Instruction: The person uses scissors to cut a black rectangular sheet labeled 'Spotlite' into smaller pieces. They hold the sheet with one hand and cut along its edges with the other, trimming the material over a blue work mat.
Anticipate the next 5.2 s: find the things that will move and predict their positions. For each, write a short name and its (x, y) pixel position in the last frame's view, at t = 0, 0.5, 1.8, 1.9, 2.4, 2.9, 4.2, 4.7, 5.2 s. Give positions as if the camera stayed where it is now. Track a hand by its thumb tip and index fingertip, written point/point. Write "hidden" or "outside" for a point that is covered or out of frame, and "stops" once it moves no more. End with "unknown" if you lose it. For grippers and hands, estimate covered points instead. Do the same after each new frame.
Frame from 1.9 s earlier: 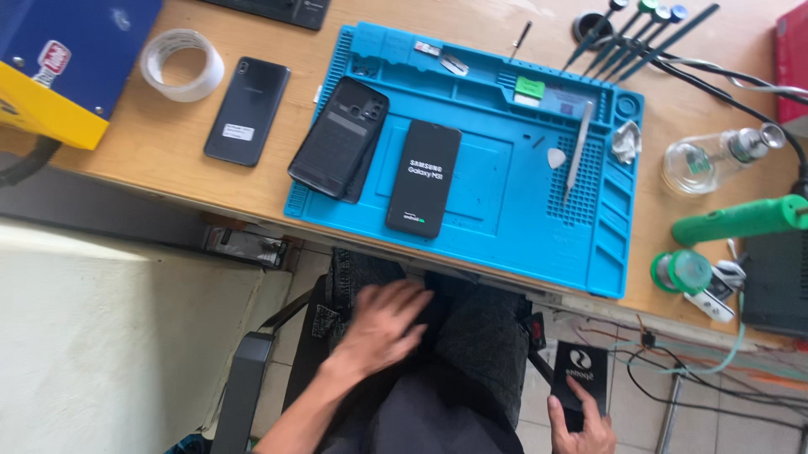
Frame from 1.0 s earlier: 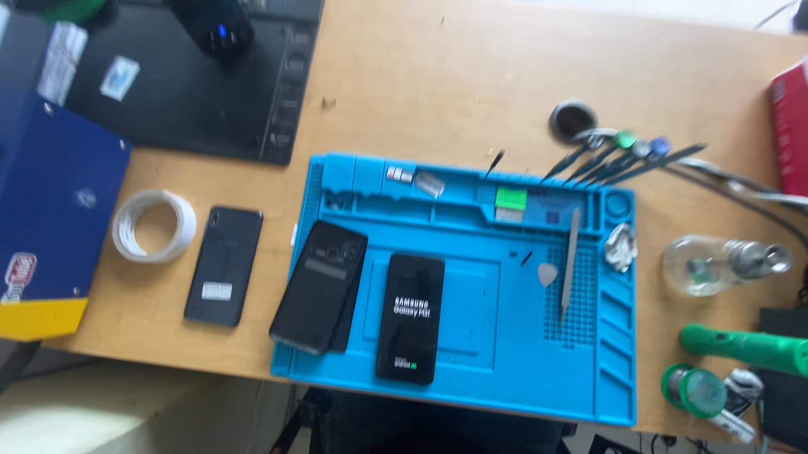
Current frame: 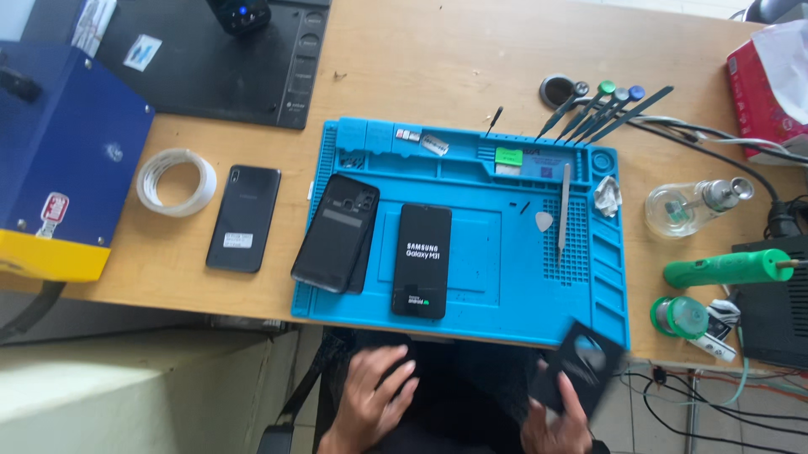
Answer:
black Spotlite sheet: (577, 371) (508, 259) (501, 242) (502, 241) (506, 237) (531, 230) (527, 279) (569, 319) (544, 318)
left hand: (414, 383)/(412, 367) (447, 300)/(437, 274) (439, 299)/(434, 269) (441, 299)/(435, 270) (444, 300)/(439, 268) (447, 298)/(438, 269) (503, 299)/(489, 297) (540, 332)/(540, 312) (528, 313)/(533, 302)
right hand: (542, 393)/(565, 376) (492, 304)/(494, 264) (490, 244)/(541, 218) (492, 244)/(534, 225) (481, 248)/(543, 238) (522, 247)/(549, 240) (690, 376)/(654, 379) unknown

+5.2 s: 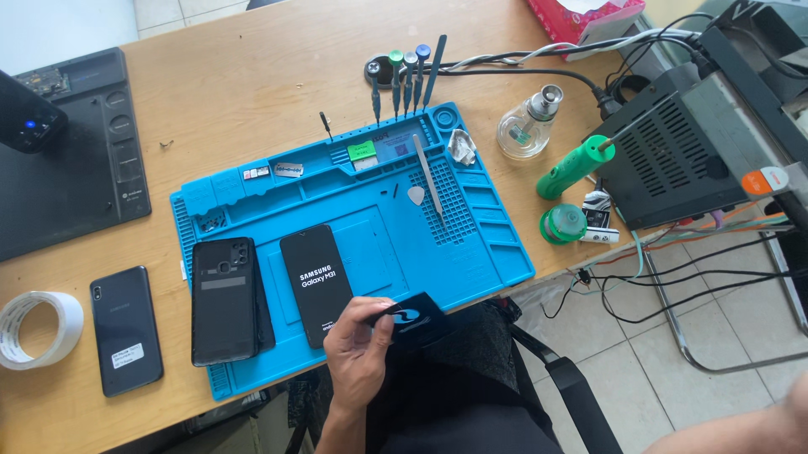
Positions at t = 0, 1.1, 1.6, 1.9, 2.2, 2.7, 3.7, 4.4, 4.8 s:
black Spotlite sheet: (407, 317) (394, 337) (399, 333) (396, 328) (385, 323) (357, 293) (376, 284) (379, 279) (416, 301)
black-handled scissors: hidden (482, 314) (496, 301) (494, 297) (492, 300) (454, 298) (459, 314) (464, 308) (496, 286)
left hand: (390, 320)/(390, 308) (398, 326)/(395, 319) (387, 340)/(384, 320) (374, 328)/(359, 300) (357, 332)/(361, 315) (370, 301)/(390, 278) (393, 292)/(407, 272) (402, 296)/(409, 288) (419, 323)/(416, 322)
right hand: outside/(801, 311) (416, 319)/(419, 320) (435, 302)/(436, 297) (434, 293)/(437, 297) (433, 293)/(434, 304) (427, 330)/(425, 293) (454, 368)/(439, 332) (466, 359)/(443, 325) (500, 339)/(469, 303)

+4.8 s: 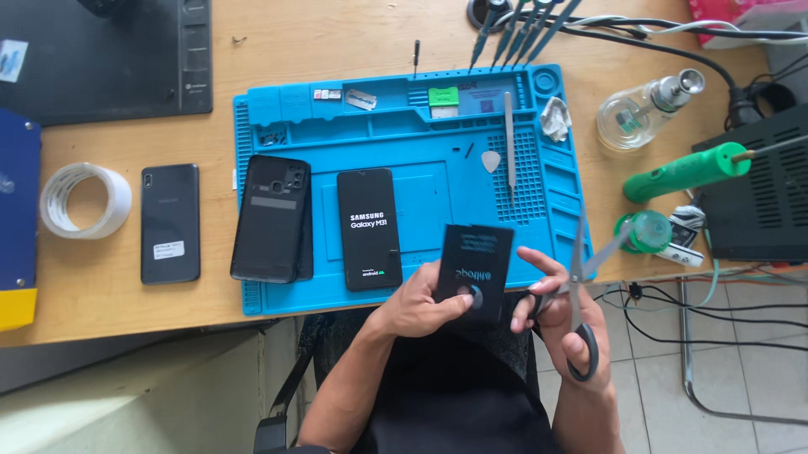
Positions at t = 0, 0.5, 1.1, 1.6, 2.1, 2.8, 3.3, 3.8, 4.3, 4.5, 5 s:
black Spotlite sheet: (472, 272) (467, 261) (456, 292) (452, 301) (453, 299) (447, 282) (446, 277) (442, 282) (433, 281) (433, 280) (415, 265)
black-handled scissors: (574, 281) (554, 278) (523, 333) (517, 333) (516, 332) (505, 328) (500, 324) (495, 324) (488, 320) stops
left hand: (470, 296)/(466, 294) (469, 299)/(479, 261) (445, 288)/(457, 279) (442, 294)/(458, 288) (443, 297)/(456, 286) (462, 300)/(396, 218) (472, 281)/(473, 281) (474, 285)/(474, 296) (473, 290)/(475, 289) (476, 284)/(479, 283) (449, 264)/(458, 270)
right hand: (569, 339)/(534, 290) (558, 332)/(518, 258) (532, 390)/(499, 320) (525, 384)/(500, 363) (517, 380)/(499, 365) (500, 375)/(478, 340) (485, 369)/(481, 350) (476, 371)/(469, 337) (458, 366)/(473, 328) (457, 366)/(480, 335) (484, 380)/(454, 308)

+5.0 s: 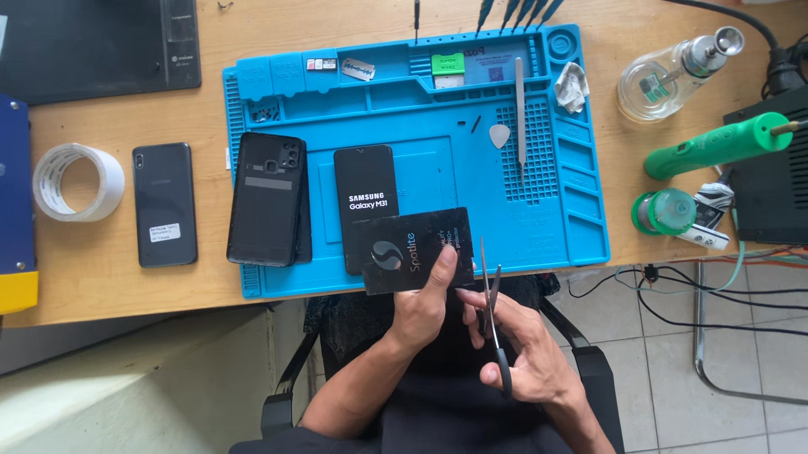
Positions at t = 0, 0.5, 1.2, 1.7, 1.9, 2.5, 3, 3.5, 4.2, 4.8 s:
black Spotlite sheet: (415, 251) (422, 252) (431, 258) (428, 257) (427, 257) (428, 255) (428, 255) (418, 245) (439, 249) (481, 251)
black-handled scissors: (490, 315) (486, 319) (488, 312) (485, 313) (484, 312) (482, 310) (482, 305) (476, 315) (549, 282) (540, 267)
left hand: (451, 250)/(461, 256) (452, 250)/(464, 266) (473, 257)/(475, 291) (469, 257)/(464, 295) (470, 258)/(460, 291) (469, 257)/(465, 287) (470, 256)/(465, 288) (459, 248)/(462, 264) (473, 259)/(482, 268) (476, 279)/(476, 276)
right hand: (486, 374)/(457, 295) (482, 377)/(457, 303) (472, 363)/(462, 308) (466, 367)/(470, 342) (463, 365)/(470, 343) (457, 359)/(460, 329) (454, 351)/(459, 325) (459, 365)/(446, 324) (512, 306)/(512, 278) (501, 292)/(507, 271)

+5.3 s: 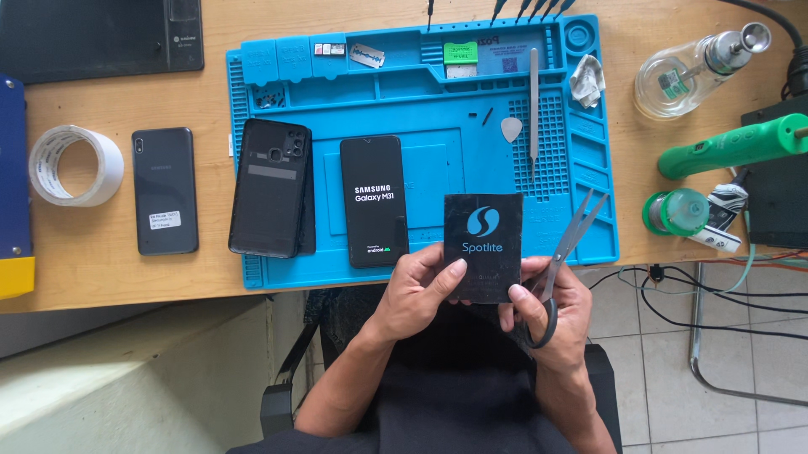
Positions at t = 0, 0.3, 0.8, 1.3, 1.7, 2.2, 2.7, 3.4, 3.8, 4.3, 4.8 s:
black Spotlite sheet: (482, 248) (459, 227) (450, 219) (457, 231) (460, 231) (457, 225) stops
black-handled scissors: (555, 264) (538, 271) (498, 314) (494, 315) (496, 313) (496, 312) (497, 309) stops
left hand: (464, 262)/(472, 275) (449, 248)/(460, 257) (442, 248)/(453, 230) (446, 253)/(459, 242) (471, 269)/(470, 240) (467, 258)/(465, 230) (469, 258)/(464, 227) (471, 260)/(471, 243) (485, 261)/(474, 238) stops
right hand: (513, 285)/(519, 265) (514, 306)/(505, 274) (479, 362)/(467, 329) (471, 357)/(467, 324) (472, 353)/(471, 324) (473, 352)/(470, 324) (471, 348)/(470, 320) (469, 344)/(470, 320) stops

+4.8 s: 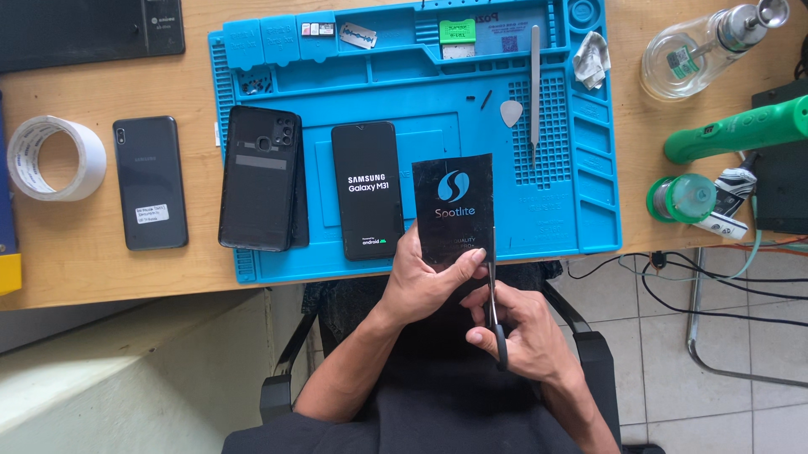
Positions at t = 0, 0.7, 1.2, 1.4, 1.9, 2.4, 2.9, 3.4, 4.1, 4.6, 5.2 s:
black Spotlite sheet: (453, 211) (453, 207) (454, 209) (454, 209) (452, 207) (452, 207) (451, 208) (451, 210) (453, 222) (456, 231) (451, 222)
left hand: (483, 252)/(473, 235) (482, 246)/(471, 223) (482, 250)/(473, 226) (482, 250)/(473, 228) (482, 248)/(476, 232) (481, 247)/(475, 232) (480, 248)/(475, 233) (459, 244)/(467, 232) (486, 253)/(481, 254) (487, 264)/(485, 245) (487, 246)/(488, 247)

